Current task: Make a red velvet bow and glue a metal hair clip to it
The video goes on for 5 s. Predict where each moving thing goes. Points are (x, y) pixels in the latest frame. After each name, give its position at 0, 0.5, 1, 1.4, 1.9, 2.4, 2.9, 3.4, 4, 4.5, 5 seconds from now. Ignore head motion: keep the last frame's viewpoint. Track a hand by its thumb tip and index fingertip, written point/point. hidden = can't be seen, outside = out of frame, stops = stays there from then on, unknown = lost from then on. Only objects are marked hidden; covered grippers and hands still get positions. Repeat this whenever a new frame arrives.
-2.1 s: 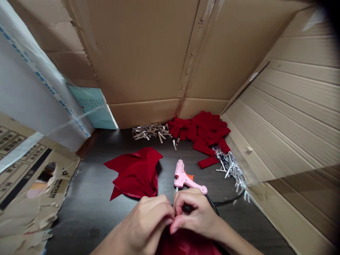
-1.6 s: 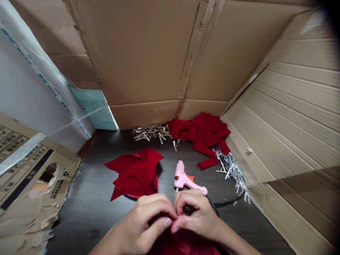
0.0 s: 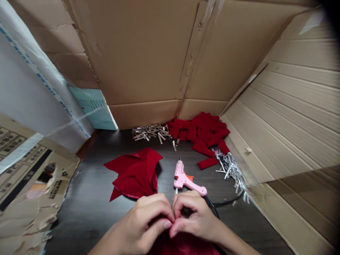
red velvet bow: (159, 218) (160, 218) (160, 218) (159, 214) (158, 210) stops
left hand: (169, 222)/(175, 226) (170, 225)/(173, 231) (167, 219)/(171, 223) (156, 194)/(152, 208) (159, 190)/(156, 196) (160, 190)/(157, 196) (160, 194)/(153, 201) (161, 191)/(158, 200) stops
right hand: (170, 239)/(179, 222) (174, 243)/(178, 224) (173, 251)/(177, 228) (173, 219)/(174, 221) (175, 199)/(180, 203) (177, 212)/(180, 215) (177, 230)/(181, 231) (178, 227)/(179, 236) (177, 234)/(176, 236) (178, 228)/(178, 240) (181, 233)/(176, 235)

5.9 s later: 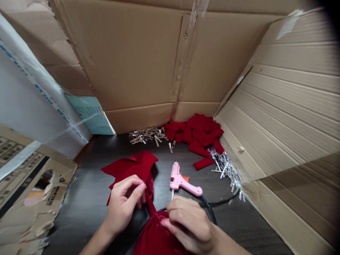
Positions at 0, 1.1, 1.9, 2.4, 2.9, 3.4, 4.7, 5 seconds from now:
red velvet bow: (152, 210) (152, 211) (152, 212) (155, 204) (162, 192) (163, 197) (162, 194) (159, 190)
left hand: (145, 185)/(145, 194) (144, 184)/(145, 193) (147, 205)/(145, 222) (157, 194)/(154, 199) (165, 182)/(164, 182) (160, 190)/(159, 205) (155, 187)/(157, 201) (155, 181)/(157, 181)
right hand: (169, 220)/(169, 230) (170, 202)/(174, 212) (171, 202)/(160, 199) (168, 205)/(159, 190) (173, 194)/(171, 175) (163, 199)/(167, 196) (166, 199)/(162, 192) (169, 191)/(170, 194)

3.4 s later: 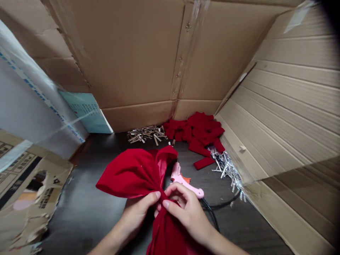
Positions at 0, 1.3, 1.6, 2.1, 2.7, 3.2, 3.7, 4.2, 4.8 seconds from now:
red velvet bow: (162, 198) (161, 195) (158, 192) (137, 184) (138, 183) (146, 185) stops
pink hot glue gun: (181, 180) (181, 180) (181, 180) (177, 180) (184, 170) (205, 162) (215, 154) (214, 156) (211, 160)
metal hair clip: (170, 147) (170, 147) (170, 147) (170, 147) (170, 147) (170, 147) hidden hidden (169, 155)
left hand: (159, 192)/(158, 207) (155, 188)/(156, 204) (154, 182)/(156, 183) (140, 173)/(134, 177) (137, 177)/(128, 188) (138, 157)/(133, 167) (174, 147)/(171, 142) (178, 145)/(174, 142) (164, 151)/(168, 152)
right hand: (163, 201)/(166, 198) (166, 202)/(162, 194) (169, 193)/(169, 196) (185, 183)/(182, 178) (189, 179)/(186, 170) (194, 169)/(192, 167) (200, 158)/(203, 158) (198, 159)/(201, 159) (196, 163)/(197, 166)

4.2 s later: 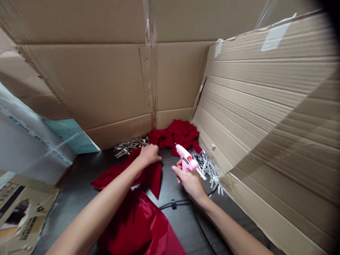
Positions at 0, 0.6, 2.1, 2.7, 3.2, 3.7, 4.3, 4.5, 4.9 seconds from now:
pink hot glue gun: (188, 160) (182, 164) (158, 186) (157, 187) (151, 194) (144, 203) stops
metal hair clip: hidden (136, 166) (152, 201) (150, 204) (137, 191) (138, 192) stops
left hand: (161, 155)/(158, 152) (132, 163)/(140, 163) (151, 219)/(152, 189) (149, 214)/(151, 189) (142, 199)/(138, 179) (141, 202)/(138, 181) stops
right hand: (172, 165)/(178, 164) (169, 169)/(174, 171) (151, 197)/(157, 197) (151, 197)/(156, 199) unknown

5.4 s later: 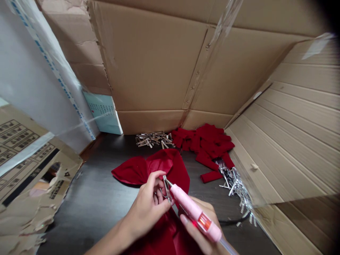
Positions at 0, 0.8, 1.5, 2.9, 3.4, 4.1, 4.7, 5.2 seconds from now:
pink hot glue gun: (194, 211) (194, 211) (194, 212) (195, 215) (195, 216) stops
metal hair clip: (167, 189) (167, 190) (167, 188) (165, 186) (165, 186) (164, 184) (163, 183) (161, 183)
left hand: (170, 200)/(167, 176) (169, 200)/(166, 176) (169, 199)/(166, 175) (166, 198)/(165, 175) (167, 196)/(164, 174) (168, 194)/(163, 172) stops
right hand: (181, 215)/(175, 210) (184, 215)/(173, 199) (183, 216)/(173, 201) (182, 219)/(179, 220) (182, 219)/(183, 225) (182, 220)/(186, 227) (183, 221)/(186, 229) (182, 222)/(176, 219)

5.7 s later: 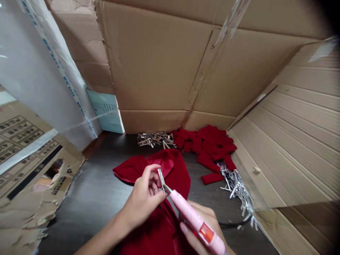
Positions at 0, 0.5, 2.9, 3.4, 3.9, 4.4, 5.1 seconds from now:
pink hot glue gun: (195, 220) (196, 221) hidden (216, 181) (204, 195) (209, 199) (209, 199)
metal hair clip: (161, 181) (161, 180) (157, 175) (158, 177) (159, 177) (173, 201) (180, 220)
left hand: (165, 191)/(161, 170) (165, 190)/(161, 168) (164, 186)/(155, 163) (167, 189)/(155, 164) (168, 190)/(157, 165) (179, 221)/(174, 183) (188, 253)/(187, 199)
right hand: (182, 223)/(183, 229) (183, 223)/(178, 223) unknown

